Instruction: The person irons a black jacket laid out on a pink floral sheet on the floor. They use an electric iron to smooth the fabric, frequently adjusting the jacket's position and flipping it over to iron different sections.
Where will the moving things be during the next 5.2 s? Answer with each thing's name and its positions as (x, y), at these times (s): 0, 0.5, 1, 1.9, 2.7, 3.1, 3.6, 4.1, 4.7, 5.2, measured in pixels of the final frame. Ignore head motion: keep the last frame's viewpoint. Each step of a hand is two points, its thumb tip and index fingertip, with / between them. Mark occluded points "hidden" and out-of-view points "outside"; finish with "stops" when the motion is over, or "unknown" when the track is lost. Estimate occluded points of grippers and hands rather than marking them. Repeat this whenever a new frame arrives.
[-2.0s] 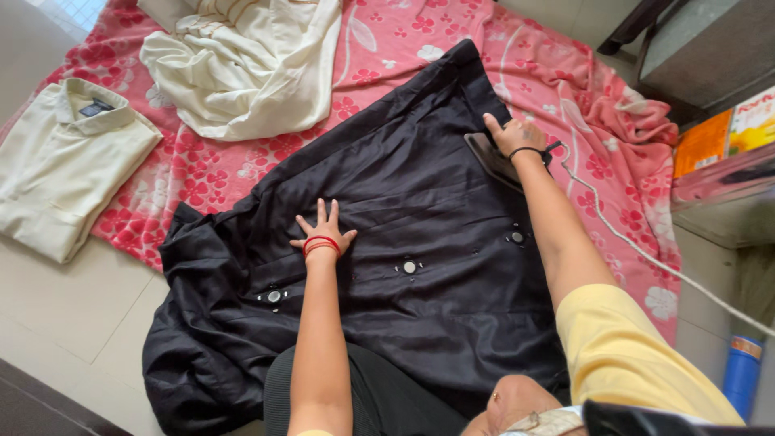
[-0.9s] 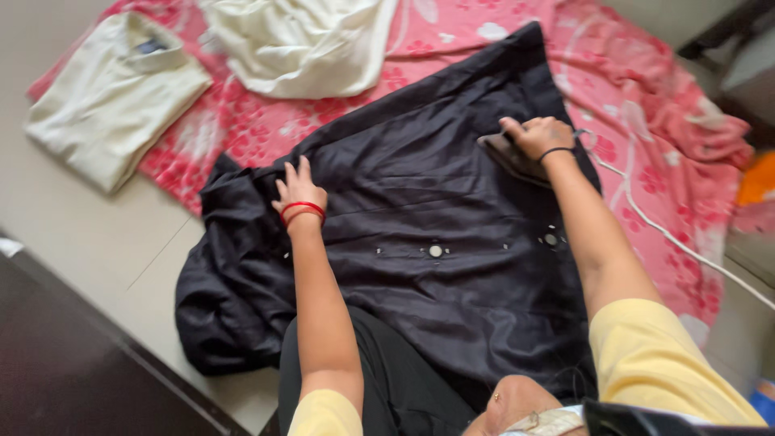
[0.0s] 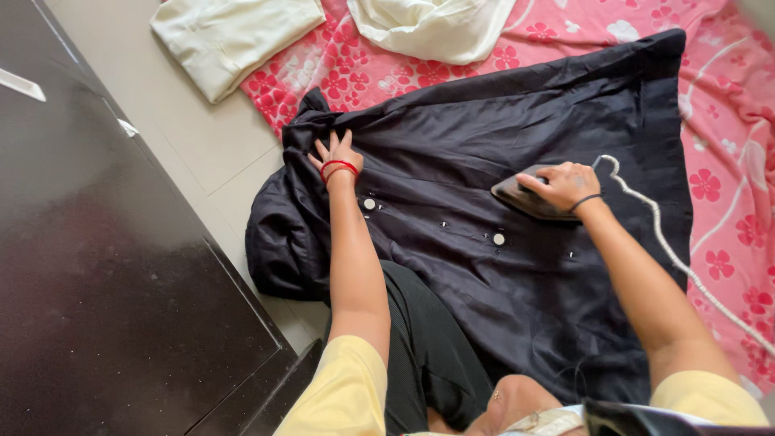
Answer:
black electric iron: (536, 195) (508, 139) (503, 124) (452, 145) (529, 153) (507, 197) (435, 170) (507, 127) (593, 159) (559, 158)
left hand: (351, 156)/(348, 130) (353, 140)/(353, 119) (399, 132)/(388, 135) (355, 142)/(351, 128) (420, 173)/(425, 144) (403, 188)/(400, 135) (373, 149)/(381, 123) (372, 153)/(379, 122) (487, 173)/(484, 143) (483, 168)/(481, 141)
right hand: (521, 182)/(534, 179) (490, 104)/(514, 117) (487, 85)/(511, 103) (432, 123)/(456, 130) (515, 139)/(528, 137) (485, 193)/(501, 193) (417, 142)/(436, 157) (512, 77)/(525, 100) (599, 122)/(606, 131) (563, 129)/(580, 133)

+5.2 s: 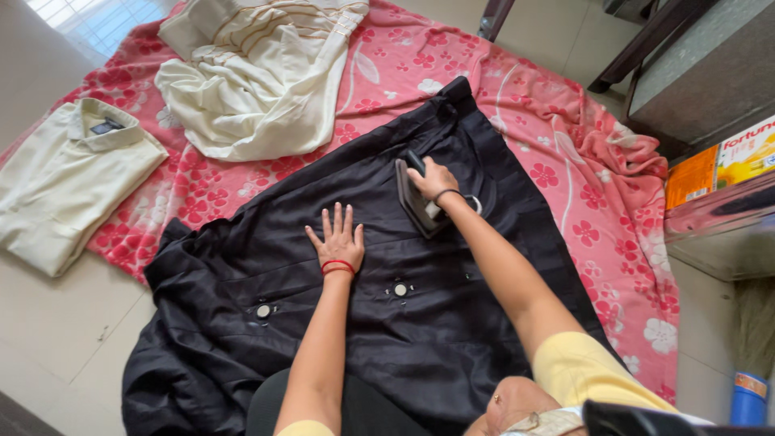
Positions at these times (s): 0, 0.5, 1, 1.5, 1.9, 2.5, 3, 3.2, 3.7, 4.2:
black electric iron: (419, 194) (429, 164) (466, 205) (465, 197) (471, 205) (453, 143) (462, 148) (484, 174) (496, 172) (471, 117)
left hand: (360, 227)/(348, 206) (353, 227)/(344, 205) (327, 163)/(315, 153) (320, 154)/(311, 156) (344, 166)/(351, 155) (373, 175)/(364, 150) (372, 175)/(363, 149) (373, 175)/(363, 149) (373, 172)/(364, 146) (373, 168)/(362, 142)
right hand: (408, 171)/(425, 167) (420, 139)/(434, 133) (459, 180)/(475, 181) (460, 173)/(474, 174) (456, 178)/(474, 175) (446, 116)/(458, 118) (453, 120)/(467, 118) (475, 148)/(488, 148) (487, 148)/(503, 146) (463, 94)/(474, 93)

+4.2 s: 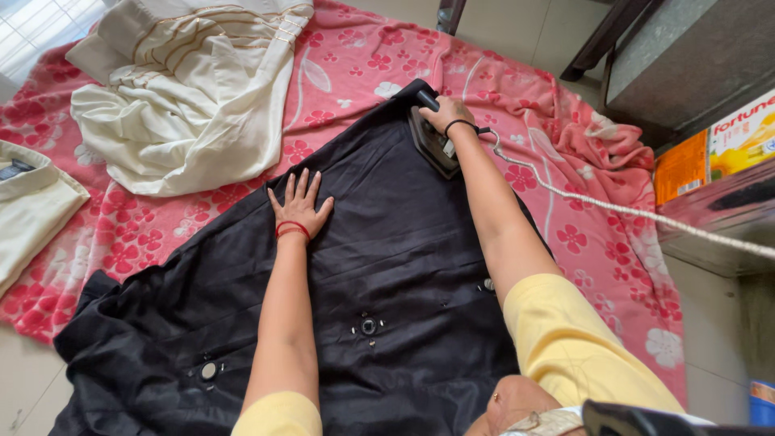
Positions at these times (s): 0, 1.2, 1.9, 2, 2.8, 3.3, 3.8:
black electric iron: (434, 134) (455, 234) (383, 187) (396, 172) (323, 229) (343, 215) (422, 179)
left hand: (331, 200)/(317, 172) (358, 289)/(350, 264) (345, 279)/(341, 268) (345, 279)/(339, 269) (292, 264)/(280, 252) (288, 269)/(279, 257) (286, 269)/(281, 258)
right hand: (422, 111)/(434, 108) (437, 215)/(450, 212) (367, 186)/(374, 164) (384, 174)/(385, 151) (301, 217)/(325, 213) (323, 200)/(343, 198) (419, 146)/(440, 153)

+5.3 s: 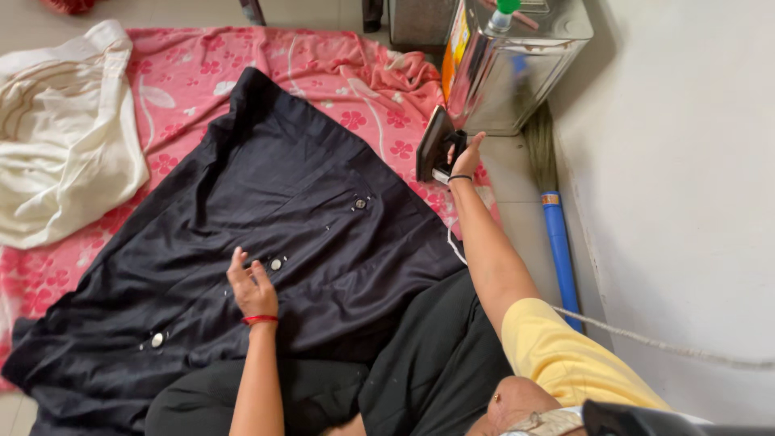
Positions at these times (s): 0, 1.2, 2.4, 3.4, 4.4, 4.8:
black electric iron: (441, 147) (446, 170) (460, 166) stops
black buttoned jacket: (248, 254) (248, 254) (257, 280) (289, 297) (289, 295) (289, 285)
left hand: (256, 262)/(238, 246) (198, 266)/(177, 254) (154, 281)/(151, 275) (271, 342)/(256, 319) (259, 345)/(242, 289) (253, 350)/(253, 289)
right hand: (486, 131)/(455, 147) (419, 172)/(413, 176) (295, 192)/(296, 186) (385, 289)/(367, 259) (391, 316)/(383, 285) (386, 295)/(380, 282)

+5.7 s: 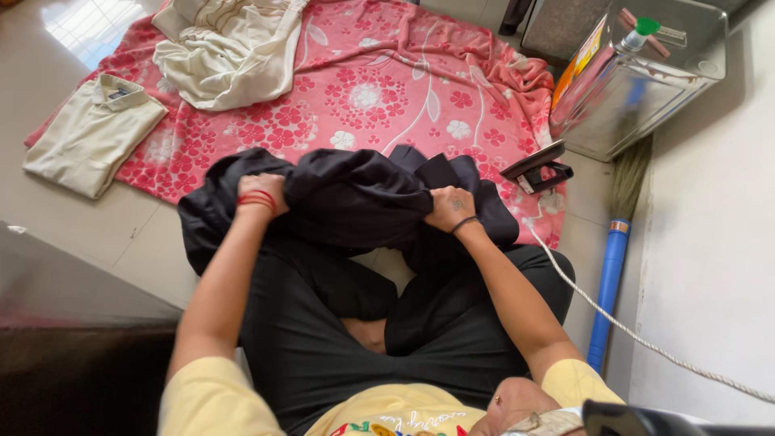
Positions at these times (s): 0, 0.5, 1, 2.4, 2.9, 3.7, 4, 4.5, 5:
black buttoned jacket: (351, 200) (315, 99) (377, 19) (347, 99) (344, 89) (350, 104) (345, 103) (352, 104) (355, 134)
left hand: (283, 203)/(278, 189) (237, 80)/(230, 57) (207, 48)/(205, 48) (389, 262)/(382, 253) (324, 178)/(327, 185) (242, 142)/(249, 147) (250, 151)/(231, 161) (420, 216)/(421, 205) (449, 249)/(458, 228)
right hand: (420, 209)/(430, 203) (390, 85)/(400, 61) (456, 33)/(462, 26) (451, 203)/(462, 200) (487, 189)/(501, 194) (500, 205)/(508, 211) (488, 213)/(500, 213) (479, 173)/(496, 174) (488, 175)/(498, 173)

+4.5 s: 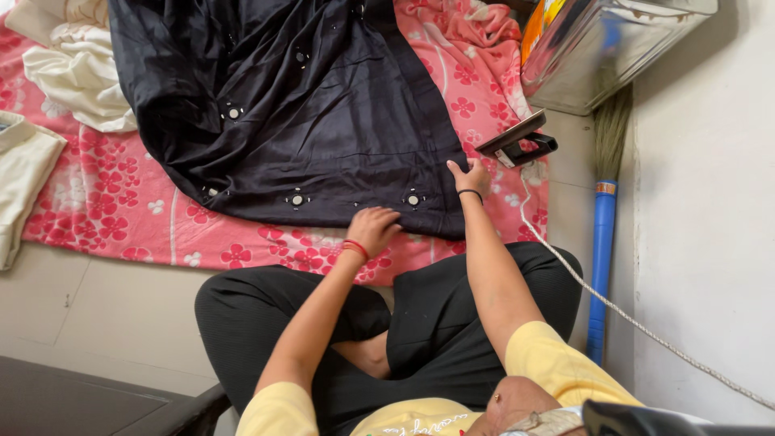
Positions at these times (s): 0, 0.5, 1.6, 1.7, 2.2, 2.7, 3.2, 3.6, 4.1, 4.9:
black electric iron: (517, 140) (517, 140) (513, 155) (515, 158) (467, 179) (425, 237) (416, 243) (393, 241) (371, 239) (330, 236)
black buttoned jacket: (297, 115) (307, 149) (307, 149) (307, 149) (307, 149) (307, 149) (300, 153) (298, 152) (292, 150) (288, 142)
left hand: (396, 227)/(395, 213) (432, 252)/(438, 229) (421, 247)/(421, 249) (420, 243)/(420, 247) (424, 244)/(418, 251) (325, 233)/(325, 229) (273, 222)/(271, 221) (269, 227)/(266, 228) (249, 216)/(249, 210) (205, 214)/(199, 214)
right hand: (450, 162)/(468, 159) (460, 163)/(471, 160) (519, 152)/(545, 153) (527, 149)/(548, 149) (456, 171)/(476, 158) (401, 245)/(418, 225) (389, 244)/(407, 232) (364, 236)/(387, 229) (340, 236)/(365, 227) (302, 233)/(327, 223)

